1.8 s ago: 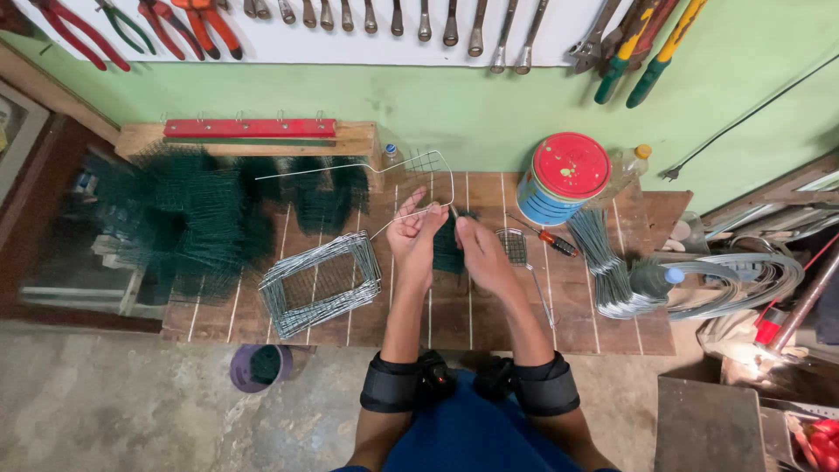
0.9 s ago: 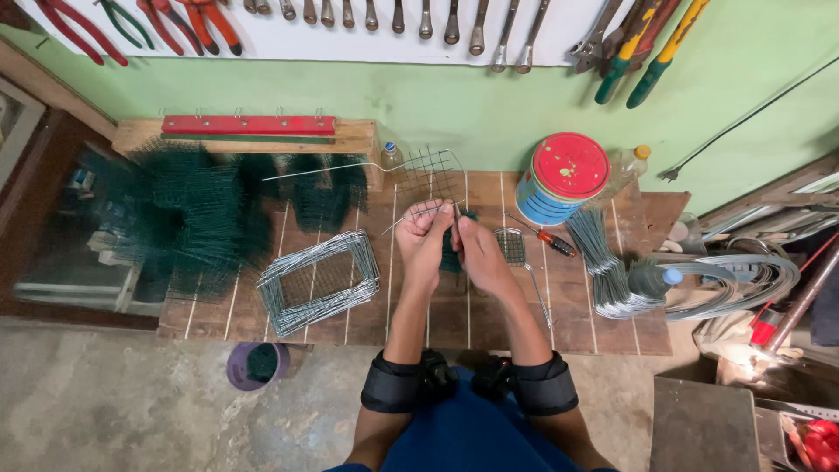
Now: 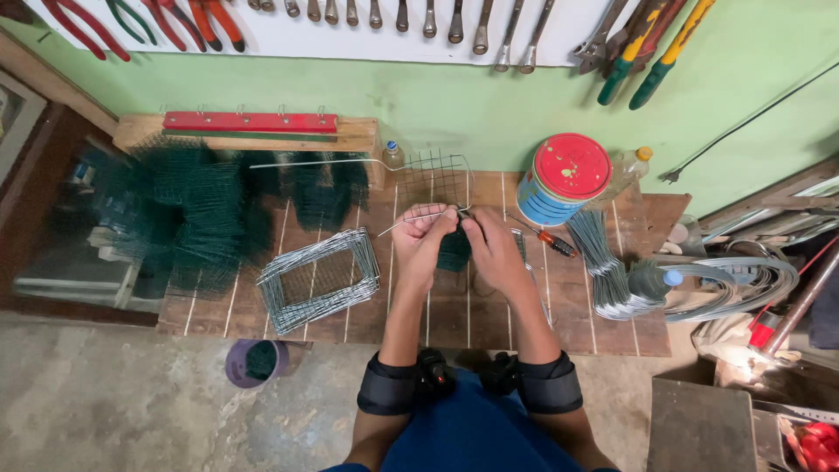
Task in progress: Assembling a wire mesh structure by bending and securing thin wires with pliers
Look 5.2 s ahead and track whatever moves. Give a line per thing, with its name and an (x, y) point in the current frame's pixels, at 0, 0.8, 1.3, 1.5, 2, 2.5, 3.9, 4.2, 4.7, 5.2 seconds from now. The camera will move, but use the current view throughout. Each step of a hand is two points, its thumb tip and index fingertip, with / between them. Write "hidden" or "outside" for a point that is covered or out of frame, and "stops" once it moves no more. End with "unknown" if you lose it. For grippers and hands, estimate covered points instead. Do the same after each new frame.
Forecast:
bent wire frame with mesh panel: (435, 181) (459, 185) (452, 184) (444, 185) (439, 192) (462, 190) (478, 194) (478, 196) (516, 230) (498, 176)
red-handled pliers: (475, 226) (493, 222) (490, 223) (485, 228) (480, 232) (501, 221) (514, 234) (536, 230) (569, 197) (567, 188)
left hand: (451, 213)/(445, 208) (462, 222)/(461, 213) (466, 224)/(463, 215) (467, 221)/(462, 212) (459, 219)/(451, 210) (466, 225)/(463, 205) (485, 234)/(482, 224) (477, 225)/(470, 212) (502, 257)/(500, 251) (469, 178)/(447, 161)
right hand: (466, 223)/(469, 228) (477, 226)/(490, 208) (477, 225)/(490, 223) (478, 224)/(484, 229) (473, 227)/(478, 242) (483, 232)/(497, 216) (490, 236)/(511, 221) (517, 228)/(533, 222) (552, 179)/(538, 174) (547, 178)/(545, 186)

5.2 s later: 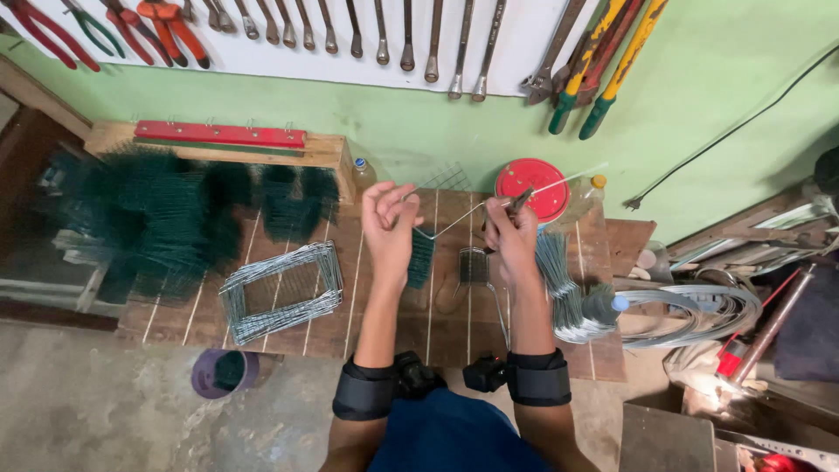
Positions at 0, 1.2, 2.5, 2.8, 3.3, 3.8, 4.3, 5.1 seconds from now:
bent wire frame with mesh panel: (443, 199) (444, 191) (459, 205) (460, 215) (439, 213) (431, 203) (440, 203) (443, 209)
red-handled pliers: (509, 212) (500, 245) (514, 254) (515, 249) (500, 248) (477, 249) (479, 248) (479, 255)
left hand: (413, 201)/(394, 184) (466, 227)/(460, 202) (478, 233)/(474, 214) (484, 236)/(484, 221) (463, 226)/(458, 210) (460, 226)/(451, 207) (465, 227)/(457, 209) (468, 229)/(465, 217)
right hand: (490, 202)/(488, 210) (486, 228)/(481, 234) (489, 236)/(495, 239) (498, 234)/(501, 244) (497, 229)/(484, 237) (475, 238)/(468, 253) (482, 236)/(475, 258) (486, 236)/(478, 260)

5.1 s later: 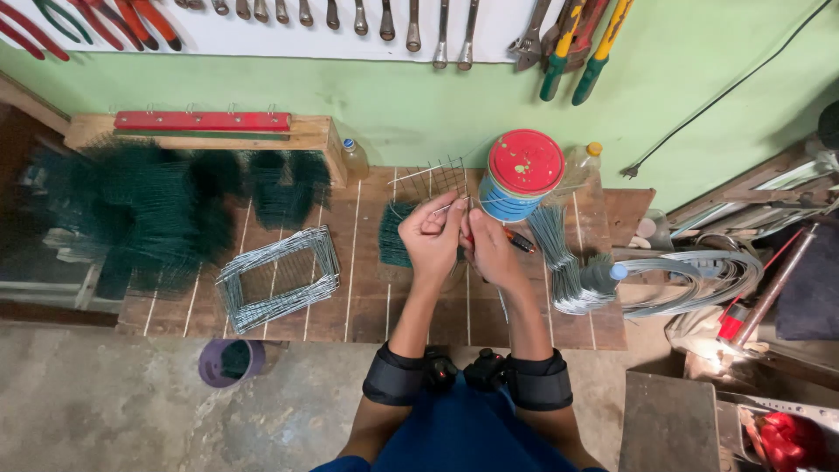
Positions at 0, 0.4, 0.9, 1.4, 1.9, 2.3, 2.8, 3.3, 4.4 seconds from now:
red-handled pliers: (471, 232) (473, 241) (491, 216) (488, 220) (481, 225) (477, 226) (477, 224) (489, 214) (494, 223)
left hand: (459, 205)/(455, 194) (454, 206)/(453, 196) (453, 211)/(449, 191) (453, 217)/(451, 197) (455, 215)/(447, 194) (459, 211)/(455, 199) (453, 209)/(449, 195) (448, 216)/(445, 193) (459, 224)/(456, 201)
right hand: (478, 212)/(470, 238) (475, 211)/(467, 242) (472, 218)/(479, 203) (472, 222)/(476, 209) (468, 218)/(467, 218) (472, 216)/(473, 238) (470, 219)/(468, 229) (473, 225)/(479, 202) (479, 232)/(492, 219)

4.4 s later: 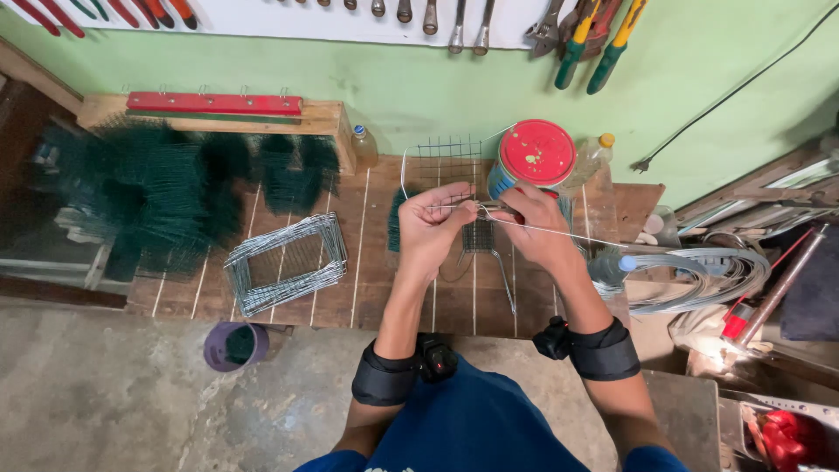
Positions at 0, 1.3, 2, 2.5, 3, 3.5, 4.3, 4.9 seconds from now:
bent wire frame with mesh panel: (442, 172) (437, 151) (425, 137) (430, 139) (417, 155) (421, 163) (420, 147) (419, 150)
red-handled pliers: (506, 208) (497, 206) (477, 188) (484, 178) (476, 180) (483, 168) (466, 182) (469, 181)
left hand: (471, 208)/(468, 185) (454, 188)/(443, 154) (431, 183)/(415, 136) (429, 176)/(405, 129) (399, 173)/(381, 136) (401, 194)/(391, 152) (393, 168)/(386, 163) (398, 176)/(389, 150)
right hand: (490, 217)/(504, 205) (484, 179)/(475, 185) (478, 164)/(464, 173) (476, 160)/(467, 167) (467, 162)/(461, 177) (472, 151)/(467, 168) (444, 164)/(443, 170) (448, 166)/(443, 171)

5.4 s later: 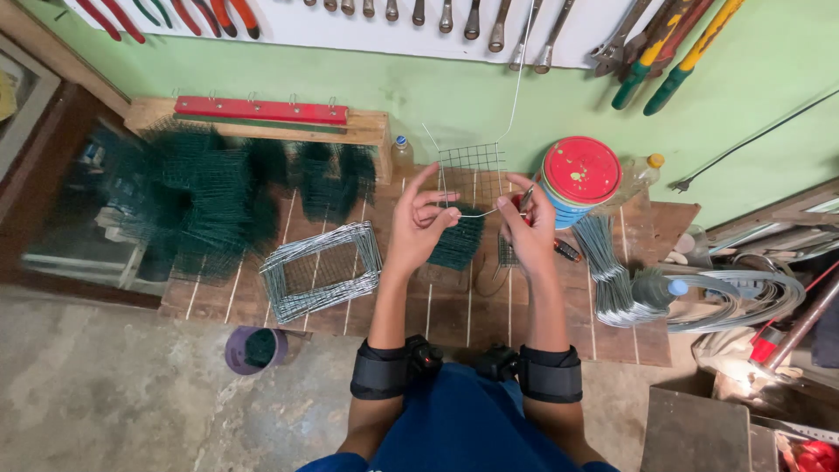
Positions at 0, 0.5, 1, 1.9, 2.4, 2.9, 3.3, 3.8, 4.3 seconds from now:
bent wire frame with mesh panel: (472, 178) (471, 187) (469, 211) (450, 191) (444, 197) (445, 198) (446, 219) (448, 225) (448, 229)
red-handled pliers: (522, 210) (521, 218) (518, 220) (507, 222) (506, 225) (504, 228) (508, 229) (503, 235) (502, 242)
left hand: (454, 211)/(435, 165) (441, 200)/(433, 171) (438, 204)/(441, 181) (424, 190)/(416, 164) (434, 193)/(431, 172) (431, 192)/(431, 179) (435, 196)/(436, 187) (436, 194)/(434, 197) (436, 197)/(436, 197)
right hand: (502, 200)/(508, 179) (496, 215)/(505, 187) (505, 212)/(507, 218) (495, 204)/(483, 212) (490, 208)/(483, 217) (476, 213)/(478, 219) (482, 218)/(485, 222) (471, 231)/(479, 227) (471, 240)/(475, 232)

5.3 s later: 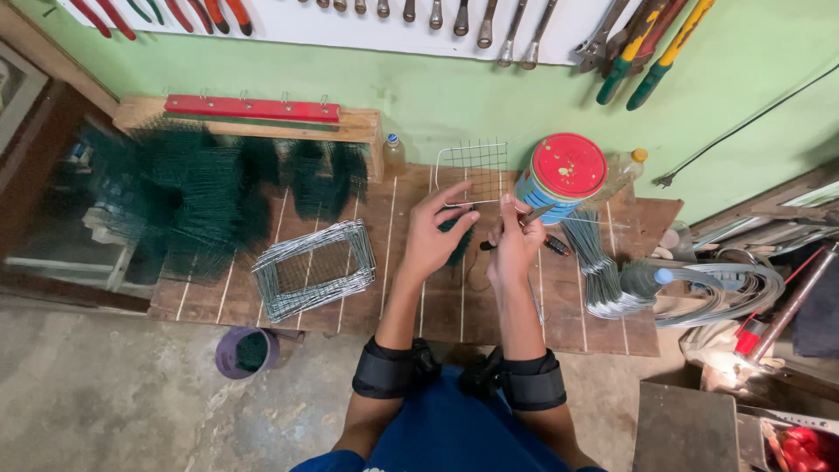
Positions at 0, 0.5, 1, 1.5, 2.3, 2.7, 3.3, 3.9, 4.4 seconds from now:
bent wire frame with mesh panel: (471, 174) (465, 170) (451, 162) (436, 157) (435, 159) (437, 159) (443, 161) (447, 167) (450, 170)
red-handled pliers: (516, 226) (510, 223) (504, 215) (497, 209) (462, 216) (461, 216) (462, 217) (469, 221) (470, 222)
left hand: (475, 217)/(471, 181) (469, 213)/(457, 177) (461, 198)/(451, 175) (451, 187)/(448, 164) (452, 189)/(448, 165) (455, 191)/(451, 167) (457, 193)/(455, 171) (461, 198)/(458, 174) (460, 196)/(459, 178)
right hand: (509, 200)/(507, 201) (498, 201)/(497, 202) (485, 195)/(487, 197) (496, 192)/(486, 199) (467, 204)/(456, 219) (467, 205)/(455, 218) (468, 205)/(461, 228) (471, 208)/(470, 231) (470, 208)/(470, 232)

